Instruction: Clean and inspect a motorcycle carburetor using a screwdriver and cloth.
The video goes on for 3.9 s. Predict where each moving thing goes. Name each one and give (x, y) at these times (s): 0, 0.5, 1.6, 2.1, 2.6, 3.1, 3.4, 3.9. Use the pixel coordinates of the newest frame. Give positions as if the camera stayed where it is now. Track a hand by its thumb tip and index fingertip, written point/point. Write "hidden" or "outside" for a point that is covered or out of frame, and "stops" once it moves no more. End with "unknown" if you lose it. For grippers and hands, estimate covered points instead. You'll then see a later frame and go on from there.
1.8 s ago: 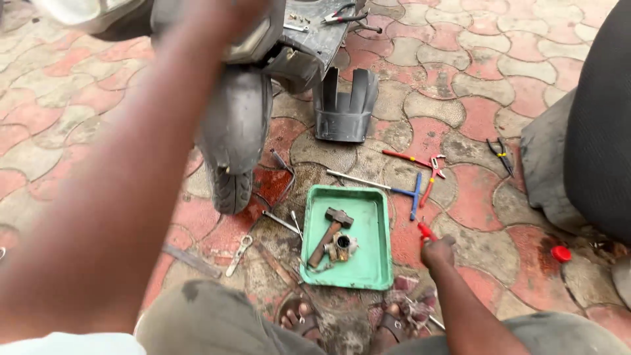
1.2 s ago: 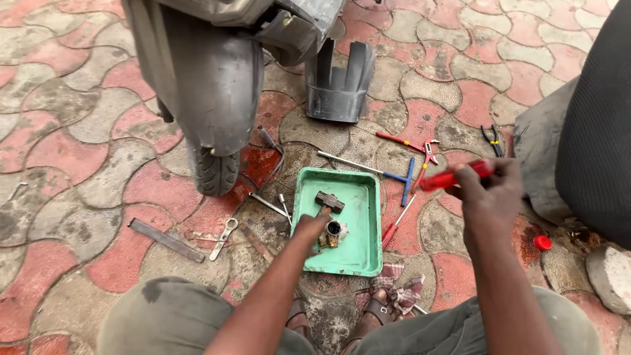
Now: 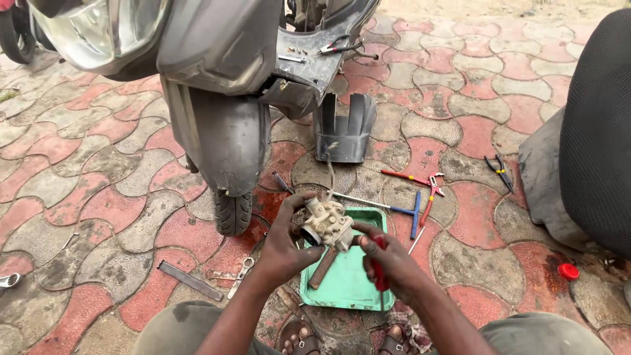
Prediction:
large red-handled screwdriver: (380, 272) (352, 276) (298, 278) (304, 278) (307, 286) (311, 285) (312, 276) (315, 274)
metal carburetor with hose: (326, 223) (325, 231) (269, 216) (276, 215) (284, 218) stops
left hand: (326, 253)/(316, 197) (305, 225)/(304, 204) (250, 195)/(266, 191) (257, 197)/(274, 193) (267, 201)/(286, 196) (264, 201)/(281, 195) (262, 201)/(279, 195) (261, 203)/(275, 197)
right hand: (363, 240)/(353, 231) (329, 257)/(345, 225) (313, 304)/(310, 282) (309, 297)/(314, 276) (310, 288)/(305, 279) (320, 281)/(311, 277) (315, 288)/(314, 273) (324, 294)/(317, 271)

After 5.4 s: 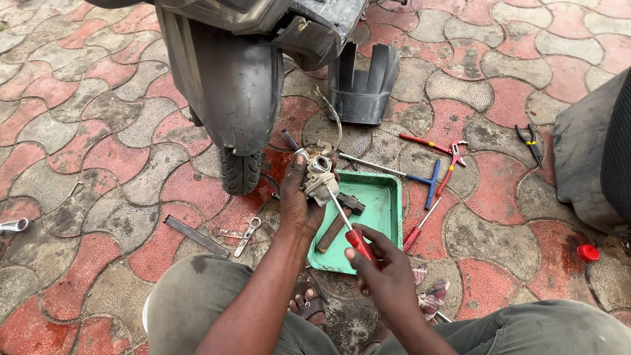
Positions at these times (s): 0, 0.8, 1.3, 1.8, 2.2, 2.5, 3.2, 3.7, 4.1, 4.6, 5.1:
large red-handled screwdriver: (353, 235) (361, 223) (399, 232) (425, 235) (370, 243) (338, 246) (328, 247) (333, 252) (343, 239) (377, 227) (361, 213)
metal carburetor with hose: (319, 177) (315, 174) (351, 197) (392, 206) (365, 194) (291, 176) (291, 179) (303, 178) (302, 172) (340, 158) (324, 151)
left hand: (300, 155)/(312, 151) (294, 154)/(306, 149) (326, 178)/(344, 165) (369, 197)/(365, 169) (344, 189)/(366, 183) (270, 169)/(299, 159) (267, 172)/(302, 159) (281, 169)/(312, 163) (280, 166)/(309, 160) (315, 148)/(341, 146) (300, 140)/(325, 135)
right hand: (350, 252)/(360, 227) (365, 238)/(372, 222) (366, 245)/(373, 240) (374, 234)/(396, 236) (365, 245)/(379, 237) (339, 263)/(350, 238) (339, 257)/(333, 243) (340, 249)/(323, 257) (369, 235)/(350, 241) (405, 235)/(390, 231) (382, 234)/(377, 229)

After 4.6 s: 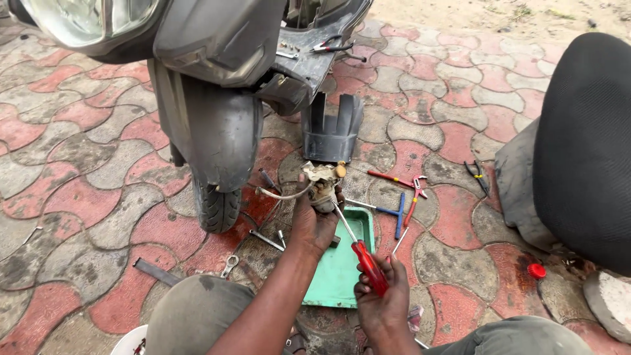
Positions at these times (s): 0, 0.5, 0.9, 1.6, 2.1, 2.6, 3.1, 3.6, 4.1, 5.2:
large red-handled screwdriver: (360, 249) (345, 237) (355, 233) (351, 235) (349, 239) (348, 237) (346, 236) (347, 235) (346, 237) (340, 243)
metal carburetor with hose: (322, 186) (309, 180) (311, 183) (306, 186) (308, 189) (303, 187) (301, 187) (301, 187) (307, 191) (301, 190)
left hand: (300, 178)/(323, 176) (287, 171)/(309, 166) (292, 174)/(311, 174) (286, 174)/(306, 174) (286, 176)/(306, 173) (282, 176)/(302, 173) (281, 176)/(301, 173) (280, 178)/(300, 174) (283, 181)/(300, 177) (288, 183)/(301, 178)
right hand: (385, 256)/(372, 253) (364, 255)/(360, 251) (375, 256)/(375, 250) (374, 260)/(374, 247) (367, 260)/(365, 254) (377, 255)/(365, 252) (371, 258)/(369, 246) (369, 257)/(370, 246) (375, 252)/(364, 248) (365, 257)/(363, 255)

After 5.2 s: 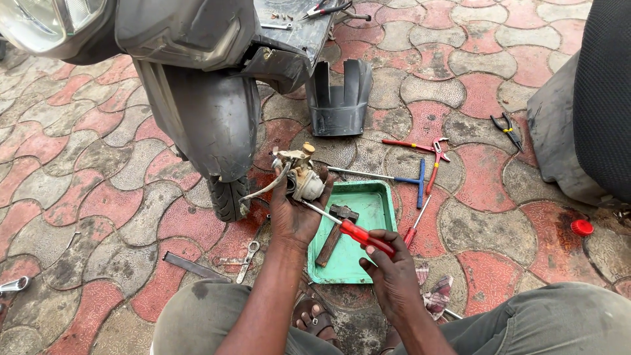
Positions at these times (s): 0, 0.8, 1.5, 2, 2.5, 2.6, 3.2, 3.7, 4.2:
large red-handled screwdriver: (348, 228) (346, 229) (344, 229) (349, 222) (345, 225) (348, 222) (346, 224) (359, 229) (411, 219)
metal carburetor with hose: (300, 177) (300, 178) (300, 176) (300, 176) (299, 175) (298, 174) (298, 176) (305, 179) (352, 206)
left hand: (284, 171)/(300, 164) (279, 171)/(296, 161) (278, 170)/(298, 161) (280, 170)/(298, 162) (280, 170)/(298, 163) (279, 169)/(297, 163) (279, 171)/(295, 163) (288, 172)/(304, 166) (341, 196)/(349, 192)
right hand: (376, 241)/(375, 238) (378, 239)/(370, 233) (380, 235)/(365, 230) (371, 238)/(381, 221) (375, 234)/(371, 225) (371, 239)/(377, 223) (373, 238)/(379, 223) (380, 242)/(385, 233) (385, 214)/(387, 212)

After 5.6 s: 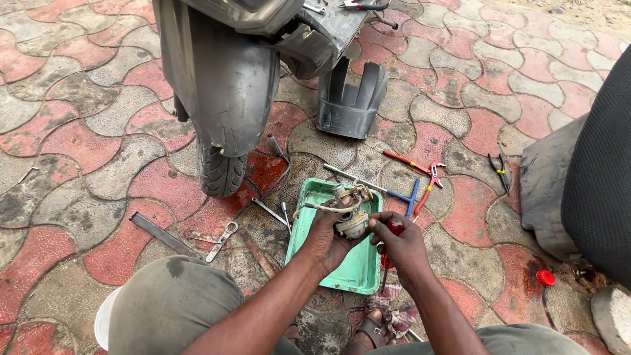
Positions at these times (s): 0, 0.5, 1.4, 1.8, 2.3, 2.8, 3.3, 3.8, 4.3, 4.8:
large red-handled screwdriver: (389, 247) (388, 246) (388, 248) (389, 248) (388, 247) (384, 238) (366, 243) (396, 223) (393, 230) (389, 228)
metal carburetor with hose: (350, 213) (350, 214) (350, 212) (349, 212) (350, 211) (344, 202) (337, 204) (357, 203) (345, 208) (341, 209)
left hand: (346, 200)/(354, 198) (346, 201)/(353, 198) (346, 201)/(352, 198) (346, 201)/(351, 199) (346, 200)/(352, 198) (341, 196)/(339, 187) (339, 195)/(341, 194) (341, 198)/(350, 199) (317, 181)/(347, 184) (322, 179)/(341, 185)
right hand: (369, 225)/(372, 223) (368, 226)/(370, 224) (367, 226)/(372, 220) (369, 225)/(372, 222) (368, 226)/(372, 225) (369, 235)/(372, 235) (348, 234)/(352, 224) (373, 216)/(379, 214) (370, 223)/(376, 216) (366, 223)/(370, 217)

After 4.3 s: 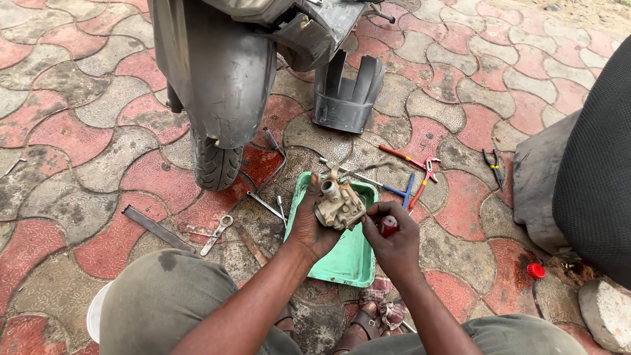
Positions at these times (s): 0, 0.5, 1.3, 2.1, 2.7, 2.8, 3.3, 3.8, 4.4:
large red-handled screwdriver: (387, 227) (383, 225) (371, 233) (383, 225) (386, 220) (398, 231) (425, 202) (376, 216) (378, 215)
metal carburetor with hose: (339, 204) (335, 205) (339, 197) (343, 201) (344, 200) (337, 195) (321, 180) stops
left hand: (310, 176)/(341, 180) (315, 174)/(335, 181) (311, 180)/(334, 183) (334, 190)/(332, 189) (326, 184)/(340, 189) (316, 179)/(334, 184) (298, 166)/(316, 170) stops
right hand: (364, 219)/(370, 212) (359, 219)/(364, 213) (347, 226)/(356, 215) (360, 217)/(367, 212) (365, 212)/(369, 212) (389, 203)/(389, 204) (457, 203)/(458, 202) (397, 224)/(405, 225) (400, 222)/(406, 224)

